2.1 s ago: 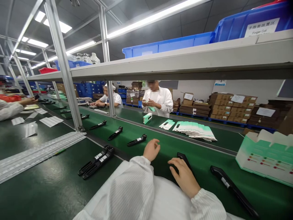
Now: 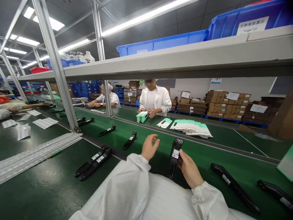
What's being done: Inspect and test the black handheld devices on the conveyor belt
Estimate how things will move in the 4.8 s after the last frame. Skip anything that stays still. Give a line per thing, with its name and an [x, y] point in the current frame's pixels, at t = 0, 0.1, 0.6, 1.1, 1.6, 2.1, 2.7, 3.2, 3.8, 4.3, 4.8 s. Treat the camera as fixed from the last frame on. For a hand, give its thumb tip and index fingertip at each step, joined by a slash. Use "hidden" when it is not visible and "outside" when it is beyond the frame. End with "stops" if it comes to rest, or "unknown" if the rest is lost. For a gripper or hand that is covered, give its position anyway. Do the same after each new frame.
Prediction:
black handheld device: [174, 158] [174, 158] [176, 162] [180, 157] [194, 165] [218, 178] stops
black handheld device: [130, 141] [130, 141] [146, 144] [163, 150] [174, 149] [176, 162] [175, 157] [202, 172] stops
black handheld device: [107, 131] [107, 131] [107, 131] [107, 131] [107, 131] [107, 131] [107, 131] [130, 143] [152, 144] [166, 142] [180, 148]
left hand: [157, 141]/[157, 137] [147, 141]/[144, 134] [146, 143]/[147, 141] [161, 143]/[168, 147] [176, 157]/[172, 145] [156, 140]/[160, 144] [166, 150]/[167, 152] [146, 145]/[146, 138] [152, 140]/[158, 143] [169, 147]/[167, 143] [180, 158]/[175, 146]
right hand: [180, 150]/[173, 150] [180, 150]/[173, 150] [179, 151]/[173, 155] [182, 158]/[180, 152] [180, 149]/[173, 147] [178, 150]/[172, 153] [176, 160]/[175, 152] [166, 168]/[162, 170] [172, 157]/[169, 158] [179, 150]/[174, 149] [186, 146]/[176, 146]

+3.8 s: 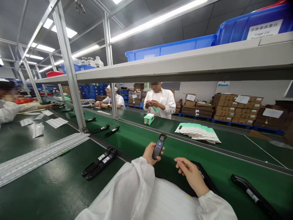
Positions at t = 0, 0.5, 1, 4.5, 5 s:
black handheld device: [159, 147] [175, 146] [194, 154] outside hidden
left hand: [157, 143]/[163, 146] [175, 150]/[173, 147] [186, 163]/[181, 150] outside outside
right hand: [178, 161]/[174, 162] [185, 155]/[180, 153] [193, 151]/[182, 150] outside unknown

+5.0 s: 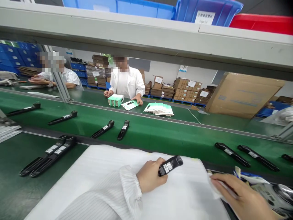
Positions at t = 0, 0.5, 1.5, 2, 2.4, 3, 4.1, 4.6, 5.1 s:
black handheld device: [169, 166] [160, 146] [149, 115] [156, 121] [158, 124] [167, 130] [188, 137] stops
black handheld device: [123, 130] [123, 130] [123, 130] [123, 130] [150, 129] [151, 130] [156, 125] [151, 129] [155, 131]
black handheld device: [103, 129] [103, 129] [103, 129] [103, 129] [103, 129] hidden hidden [134, 129] [135, 122]
left hand: [165, 176]/[167, 166] [163, 153]/[164, 147] [152, 123]/[151, 118] [150, 126]/[150, 121] [150, 136]/[151, 131] [149, 128]/[154, 131] unknown

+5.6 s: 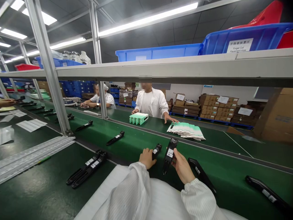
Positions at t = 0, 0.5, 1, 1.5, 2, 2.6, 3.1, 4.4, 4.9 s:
black handheld device: [169, 156] [175, 162] [173, 162] [176, 155] [183, 160] [202, 173] stops
black handheld device: [156, 152] [157, 151] [158, 153] [163, 156] [168, 149] [171, 156] [170, 163] hidden [216, 183]
black handheld device: [115, 137] [115, 137] [115, 137] [115, 137] [115, 137] [145, 145] [154, 151] [172, 156] [170, 159]
left hand: [157, 158]/[155, 150] [156, 148]/[157, 151] [155, 144]/[163, 149] [160, 147]/[169, 152] [169, 155]/[166, 146] [147, 150]/[146, 142] [151, 147]/[157, 149] [158, 145]/[162, 146] [149, 144]/[155, 147]
right hand: [174, 148]/[167, 148] [172, 151]/[169, 153] [183, 148]/[168, 150] [174, 159]/[174, 153] [175, 150]/[169, 149] [174, 150]/[170, 150] [172, 151]/[166, 154] [172, 149]/[168, 148] [171, 151]/[166, 152]

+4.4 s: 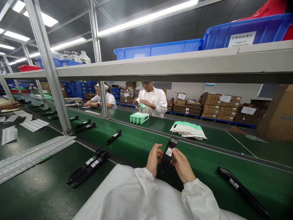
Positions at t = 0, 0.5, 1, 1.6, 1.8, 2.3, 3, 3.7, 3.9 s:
black handheld device: [169, 155] [166, 159] [168, 155] [171, 162] stops
black handheld device: [113, 137] [113, 137] [113, 137] [113, 137] [132, 140] [138, 146] [161, 149] [169, 153] [168, 159]
left hand: [158, 145]/[162, 146] [149, 144]/[155, 146] [156, 148]/[157, 148] [155, 150]/[155, 149] [138, 144]/[136, 137] [140, 146]/[142, 144] [161, 145]/[166, 150] [165, 148]/[165, 146] [160, 144]/[164, 145]
right hand: [172, 149]/[168, 148] [171, 150]/[166, 151] [168, 162]/[167, 157] [165, 161]/[162, 156] [161, 164]/[158, 164] [162, 161]/[159, 163] [170, 152]/[168, 152] [173, 150]/[168, 149] [172, 149]/[165, 153]

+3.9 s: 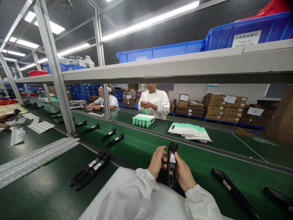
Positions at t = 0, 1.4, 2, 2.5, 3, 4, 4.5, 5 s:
black handheld device: [172, 164] [179, 165] [181, 163] [197, 180] stops
black handheld device: [115, 140] [115, 140] [115, 140] [141, 147] [159, 154] [172, 160] [174, 164] [181, 160]
black handheld device: [108, 134] [108, 134] [108, 134] [108, 134] [108, 134] [145, 146] [156, 153] [163, 156]
left hand: [163, 147]/[167, 148] [160, 148]/[163, 153] [161, 153]/[162, 154] [144, 152]/[144, 148] [158, 145]/[167, 149] [149, 153]/[148, 144] [153, 151]/[157, 149] [162, 148]/[168, 153]
right hand: [175, 152]/[168, 155] [182, 152]/[178, 154] [185, 163]/[184, 158] [172, 163]/[170, 162] [173, 157]/[171, 156] [177, 153]/[172, 154] [177, 152]/[170, 155] [179, 162]/[180, 160]

